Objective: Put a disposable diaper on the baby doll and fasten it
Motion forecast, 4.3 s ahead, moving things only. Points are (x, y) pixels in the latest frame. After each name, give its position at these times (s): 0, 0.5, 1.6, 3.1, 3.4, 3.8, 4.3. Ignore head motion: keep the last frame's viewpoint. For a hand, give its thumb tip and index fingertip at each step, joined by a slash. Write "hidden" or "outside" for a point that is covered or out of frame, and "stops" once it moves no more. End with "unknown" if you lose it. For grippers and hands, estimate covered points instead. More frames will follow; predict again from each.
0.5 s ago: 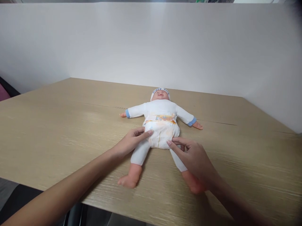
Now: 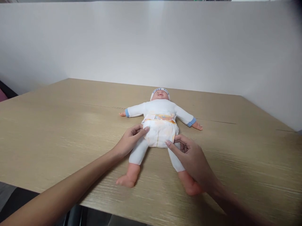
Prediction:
baby doll in white suit: (159, 121) (159, 121) (159, 122) outside hidden hidden hidden
white disposable diaper: (160, 132) (160, 133) (160, 134) outside outside hidden hidden
left hand: (151, 128)/(148, 135) (149, 132)/(144, 129) (142, 112)/(138, 107) unknown
right hand: (167, 141)/(171, 146) (170, 145)/(171, 143) (177, 118)/(178, 108) outside outside outside outside

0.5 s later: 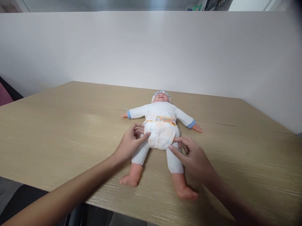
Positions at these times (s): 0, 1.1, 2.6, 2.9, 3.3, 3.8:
baby doll in white suit: (161, 122) (160, 123) outside outside hidden hidden
white disposable diaper: (161, 134) (161, 135) outside outside hidden hidden
left hand: (151, 133)/(145, 130) (144, 114)/(139, 108) unknown
right hand: (171, 146)/(172, 144) (178, 120)/(179, 110) outside outside outside outside

